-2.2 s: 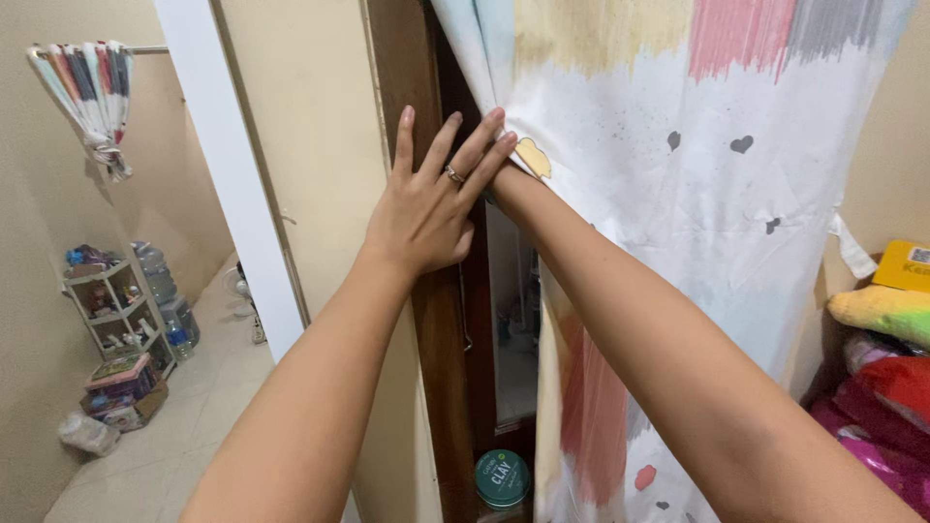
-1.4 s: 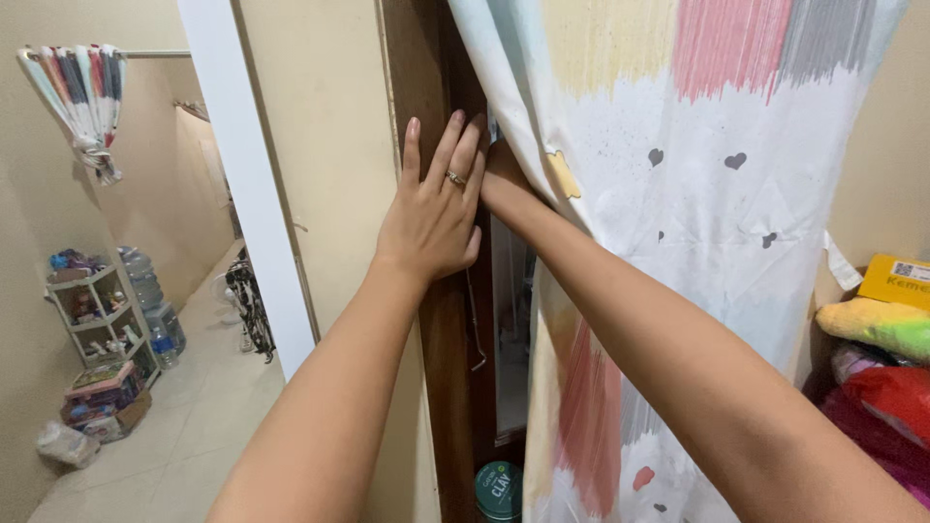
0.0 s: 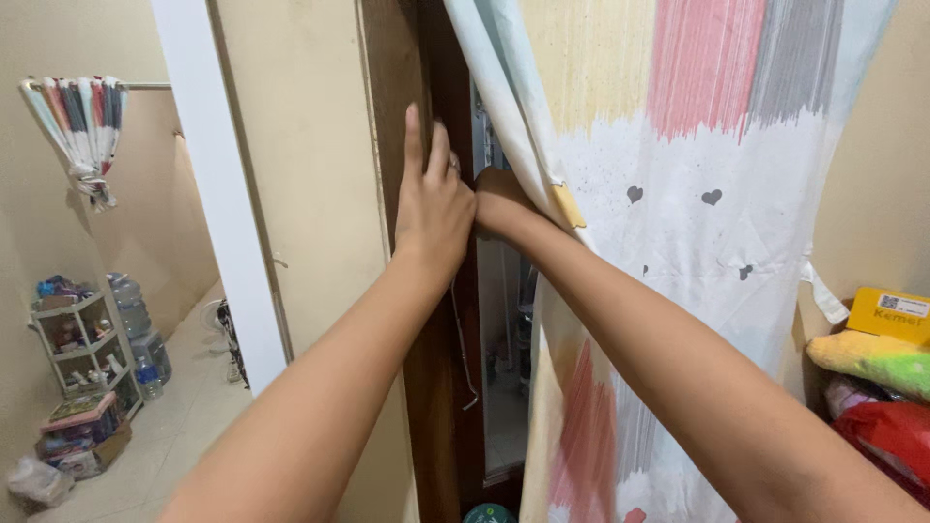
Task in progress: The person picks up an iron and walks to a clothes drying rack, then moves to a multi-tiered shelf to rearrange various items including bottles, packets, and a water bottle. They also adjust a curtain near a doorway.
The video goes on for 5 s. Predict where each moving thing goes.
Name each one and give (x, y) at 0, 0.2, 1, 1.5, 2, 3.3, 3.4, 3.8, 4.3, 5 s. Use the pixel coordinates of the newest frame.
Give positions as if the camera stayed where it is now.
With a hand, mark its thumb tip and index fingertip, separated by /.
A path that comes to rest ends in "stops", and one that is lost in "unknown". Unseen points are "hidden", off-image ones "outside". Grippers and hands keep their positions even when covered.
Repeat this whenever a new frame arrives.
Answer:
white curtain with pastel patches and hearts: (661, 291) (654, 289) (663, 285) (647, 265) (641, 261) (652, 279) (657, 277) (666, 284) (598, 270) (542, 268)
small light blue cloth: hidden hidden hidden (483, 221) (483, 222) hidden hidden hidden (535, 269) (698, 249)
left hand: (450, 218)/(441, 181) (433, 212)/(427, 178) (445, 198)/(444, 182) (442, 186)/(433, 175) (451, 176)/(446, 167) (467, 190)/(459, 184) (467, 189)/(458, 185) (471, 194)/(466, 193) (491, 94)/(436, 80) (465, 214)/(422, 113)
right hand: (458, 211)/(469, 208) (450, 205)/(468, 214) (459, 202)/(475, 214) (462, 184)/(470, 198) (457, 186)/(468, 192) (469, 207)/(474, 205) (473, 203)/(481, 203) (480, 204)/(497, 207) (489, 215)/(465, 238) (695, 267)/(672, 222)

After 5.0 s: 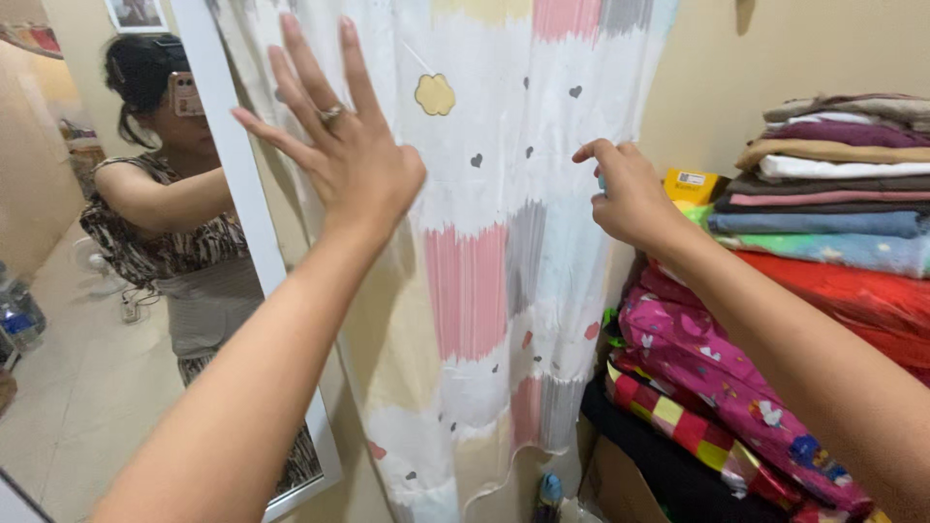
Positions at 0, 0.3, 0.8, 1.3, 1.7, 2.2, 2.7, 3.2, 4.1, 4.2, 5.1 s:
white curtain with pastel patches and hearts: (472, 203) (436, 195) (436, 195) hidden hidden hidden hidden hidden hidden hidden hidden
small light blue cloth: (602, 183) (629, 200) (844, 267) hidden hidden hidden hidden hidden hidden hidden hidden
left hand: (386, 150)/(333, 25) (559, 239)/(559, 118) (728, 317)/(741, 182) unknown
right hand: (599, 200)/(580, 159) (622, 206)/(604, 170) (861, 271)/(811, 211) unknown

